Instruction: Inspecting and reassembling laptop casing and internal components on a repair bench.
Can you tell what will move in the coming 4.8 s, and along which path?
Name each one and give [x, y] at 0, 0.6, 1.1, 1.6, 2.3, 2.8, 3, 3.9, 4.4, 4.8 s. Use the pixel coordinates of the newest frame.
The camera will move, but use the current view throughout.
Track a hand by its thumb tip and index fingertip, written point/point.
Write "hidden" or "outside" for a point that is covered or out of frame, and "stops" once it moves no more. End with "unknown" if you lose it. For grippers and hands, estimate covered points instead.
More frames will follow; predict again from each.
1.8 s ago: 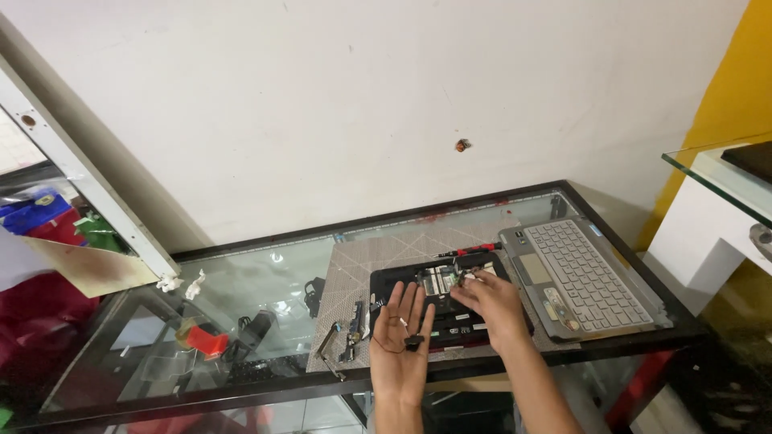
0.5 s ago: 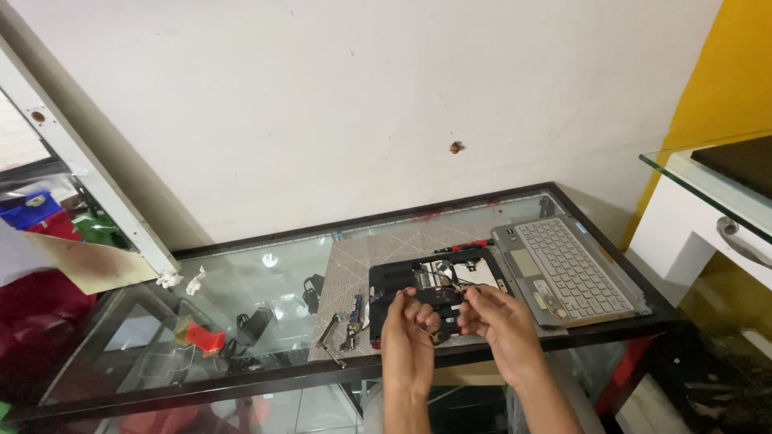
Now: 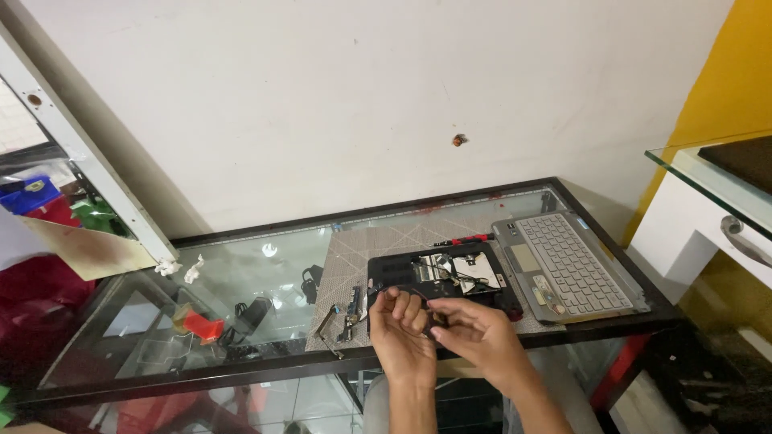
small black wired laptop speakers: [434, 321] [444, 292] [447, 289] [451, 292] [443, 284] [449, 285] stops
left hand: [383, 294]/[393, 298] [428, 291]/[431, 282] [448, 300]/[443, 291] [441, 295]/[445, 280] [425, 291]/[422, 285] [426, 293]/[429, 291] [429, 293]/[429, 293] [432, 293]/[431, 293] [433, 295]/[433, 293] [435, 293]/[436, 285]
right hand: [433, 334]/[428, 305] [452, 307]/[452, 290] [459, 304]/[459, 286] [457, 310]/[459, 281] [470, 293]/[471, 278] [489, 287]/[491, 277] [482, 292]/[480, 281] [481, 294]/[479, 281] [480, 294]/[477, 284] [472, 294]/[470, 284]

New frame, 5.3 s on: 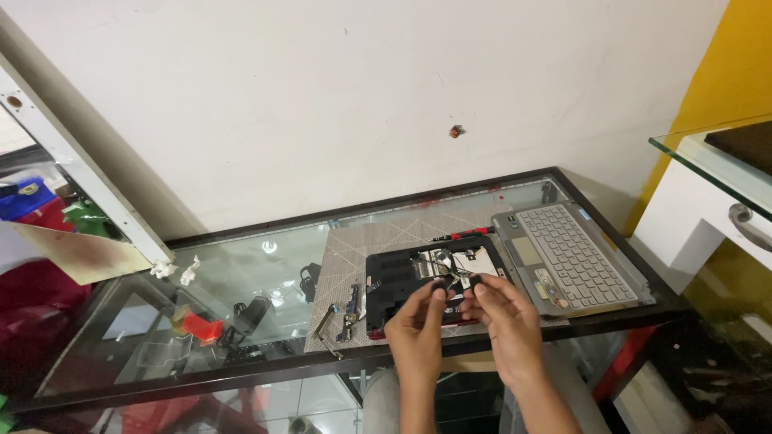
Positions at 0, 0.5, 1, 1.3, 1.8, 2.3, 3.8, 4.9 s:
small black wired laptop speakers: [455, 285] [462, 288] [449, 298] [444, 300] [367, 291] hidden [359, 290] [359, 290]
flat grey ribbon cable: [321, 327] [321, 327] [321, 327] [321, 327] [321, 327] [321, 327] [416, 300] [446, 289]
left hand: [440, 295]/[443, 284] [466, 304]/[471, 277] [444, 298]/[448, 299] [434, 297]/[434, 304] [358, 302]/[365, 300] [368, 297]/[365, 283] [413, 300]/[412, 296] [443, 303]/[445, 289]
right hand: [479, 292]/[475, 277] [474, 292]/[468, 280] [452, 304]/[449, 303] [451, 301]/[449, 302] [458, 306]/[448, 304] [457, 306]/[445, 306] [460, 298]/[465, 272] [455, 303]/[451, 287]

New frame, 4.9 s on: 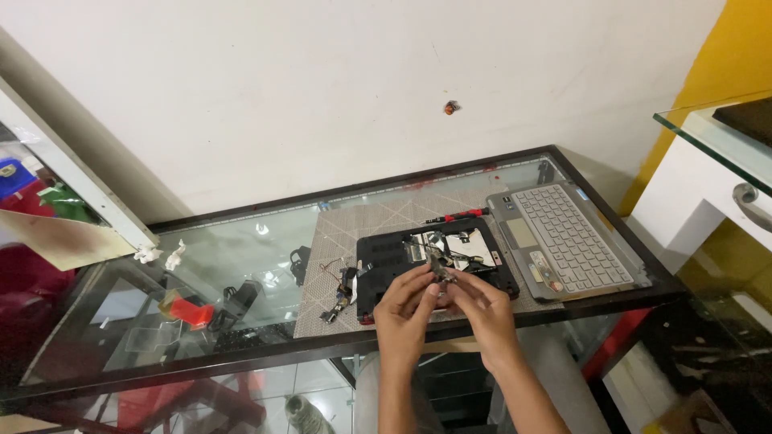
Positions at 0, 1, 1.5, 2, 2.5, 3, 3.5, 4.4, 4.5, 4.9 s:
flat grey ribbon cable: [439, 274] [435, 287] [429, 289] [432, 308] [464, 292] [465, 300] [470, 302] [451, 287] [450, 286] [455, 281]
left hand: [436, 288]/[438, 274] [433, 294]/[434, 281] [417, 287]/[421, 278] [444, 299]/[443, 295] [451, 301]/[458, 304] [461, 315]/[467, 308] [465, 318]/[474, 303] [430, 297]/[441, 288] [444, 306]/[439, 284] [445, 302]/[446, 290]
right hand: [449, 287]/[445, 271] [448, 299]/[434, 298] [444, 308]/[446, 300] [440, 304]/[436, 295] [465, 293]/[462, 292] [474, 284]/[476, 265] [485, 281]/[480, 270] [476, 287]/[478, 266] [474, 286]/[477, 266] [481, 281]/[482, 263]

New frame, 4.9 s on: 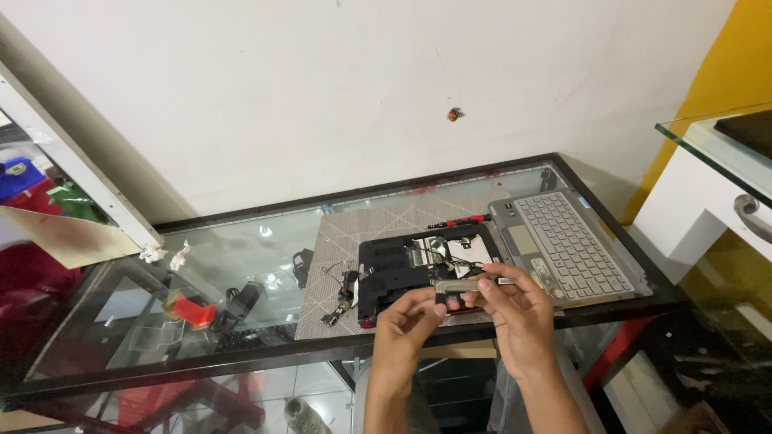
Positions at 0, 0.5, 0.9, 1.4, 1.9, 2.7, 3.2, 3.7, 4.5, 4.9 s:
flat grey ribbon cable: [456, 286] [448, 284] [465, 291] [438, 293] [425, 283] [460, 299] [458, 299] [463, 291] [423, 287] [415, 286]
left hand: [446, 307]/[446, 295] [432, 297]/[437, 287] [477, 308]/[470, 292] [440, 294]/[423, 279] [425, 296]/[406, 278] [454, 301]/[456, 297] [448, 300]/[457, 307] [462, 303]/[463, 300] [390, 294]/[394, 288] [376, 289]/[368, 273]
right hand: [482, 287]/[483, 268] [467, 289]/[458, 293] [459, 300]/[461, 317] [460, 288]/[466, 340] [481, 283]/[492, 243] [470, 314]/[472, 292] [470, 309]/[472, 291] [475, 299]/[482, 279] [469, 296]/[464, 269] [481, 292]/[477, 280]

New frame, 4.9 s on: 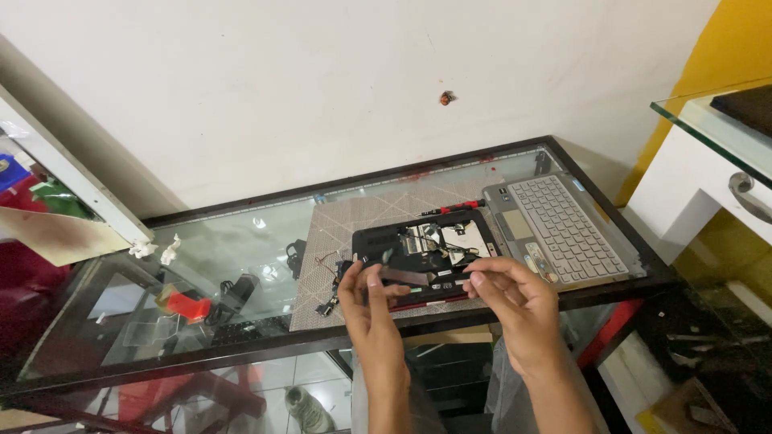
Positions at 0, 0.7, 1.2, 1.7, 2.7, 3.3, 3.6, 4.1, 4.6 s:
flat grey ribbon cable: [408, 276] [451, 284] [454, 282] [457, 289] [448, 288] [437, 298] [443, 295] [449, 285] [453, 293]
left hand: [368, 280]/[360, 264] [444, 289]/[445, 284] [450, 290]/[453, 284] [454, 298]/[453, 295] [438, 297]/[442, 294] [430, 291]/[438, 285] [434, 294]/[438, 290] [429, 291]/[434, 285] [438, 299]/[439, 291]
right hand: [474, 281]/[471, 268] [461, 292]/[459, 280] [460, 291]/[457, 284] [464, 294]/[461, 285] [460, 293]/[461, 287] [442, 317]/[441, 310] [454, 303]/[456, 299] [469, 292]/[459, 280] [457, 302]/[464, 256]

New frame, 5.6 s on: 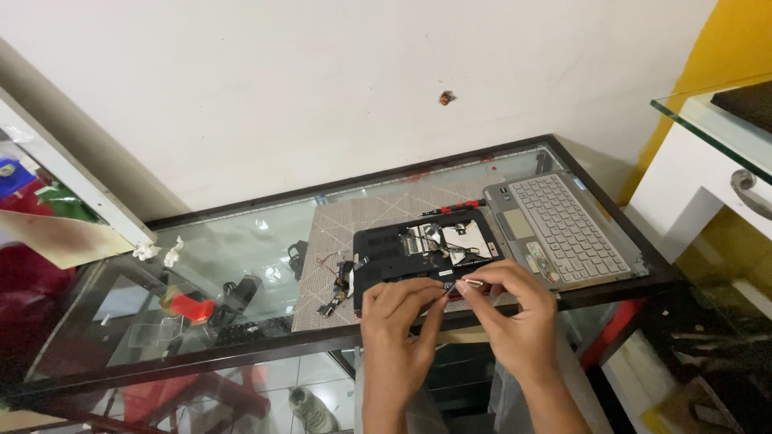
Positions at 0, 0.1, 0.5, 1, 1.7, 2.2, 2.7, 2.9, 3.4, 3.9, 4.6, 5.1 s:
flat grey ribbon cable: [456, 287] [456, 284] [455, 278] [457, 298] [461, 294] [467, 310] [457, 295] [459, 307] [463, 301] [471, 305] [470, 312] [464, 292]
left hand: [443, 297]/[447, 294] [436, 295]/[445, 284] [423, 296]/[428, 294] [437, 303]/[446, 318] [439, 301]/[441, 299] [447, 315]/[449, 329] [440, 300]/[432, 305] [438, 304]/[431, 305] [446, 305]/[439, 308] [453, 309]/[453, 313] [451, 313]/[450, 318] [432, 305]/[431, 306]
right hand: [460, 285]/[462, 284] [467, 283]/[469, 278] [489, 279]/[488, 262] [469, 283]/[462, 300] [461, 295]/[470, 290] [478, 316]/[490, 318] [463, 298]/[474, 291] [465, 316]/[475, 308] [469, 305]/[483, 302] [482, 312]/[491, 313] [476, 314]/[487, 320] [509, 288]/[481, 235]

